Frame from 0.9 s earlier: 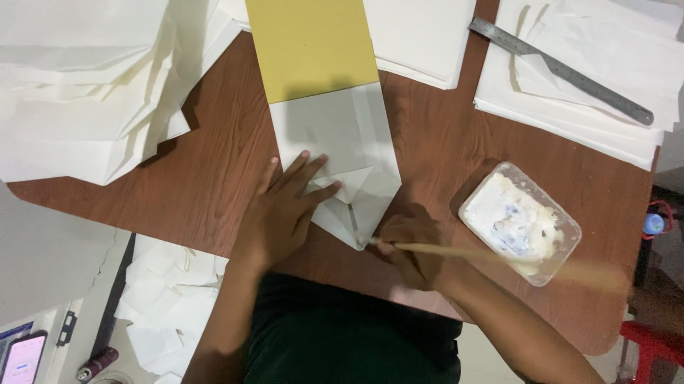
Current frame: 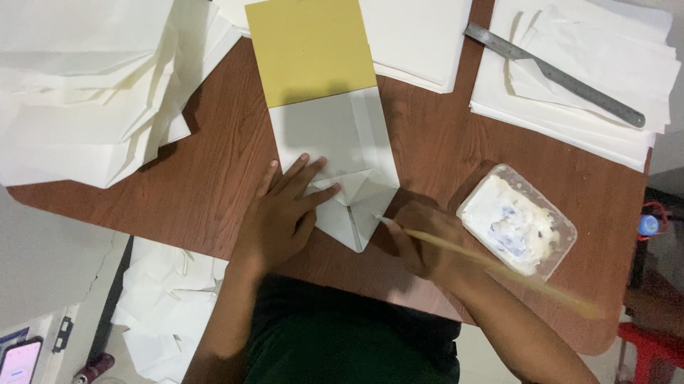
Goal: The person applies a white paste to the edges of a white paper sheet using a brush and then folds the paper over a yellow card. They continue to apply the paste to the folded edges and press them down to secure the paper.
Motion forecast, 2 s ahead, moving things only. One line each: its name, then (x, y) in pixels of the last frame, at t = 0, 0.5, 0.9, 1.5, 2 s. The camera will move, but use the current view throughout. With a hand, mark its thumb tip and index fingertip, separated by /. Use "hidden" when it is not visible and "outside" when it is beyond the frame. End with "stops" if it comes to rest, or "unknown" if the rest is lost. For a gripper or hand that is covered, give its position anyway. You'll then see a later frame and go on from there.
long wooden paste brush: (486, 265) (483, 255) (475, 184) (486, 210) (550, 259)
folded white paper sleeve: (335, 163) (335, 163) (335, 163) (335, 168) (365, 152)
left hand: (313, 207)/(336, 189) (312, 212)/(336, 191) (315, 213)/(335, 192) (367, 244)/(367, 236) (442, 232)/(442, 223)
right hand: (380, 222)/(389, 232) (385, 222)/(390, 231) (394, 210)/(397, 223) (394, 219)/(397, 229) (484, 245)/(476, 238)

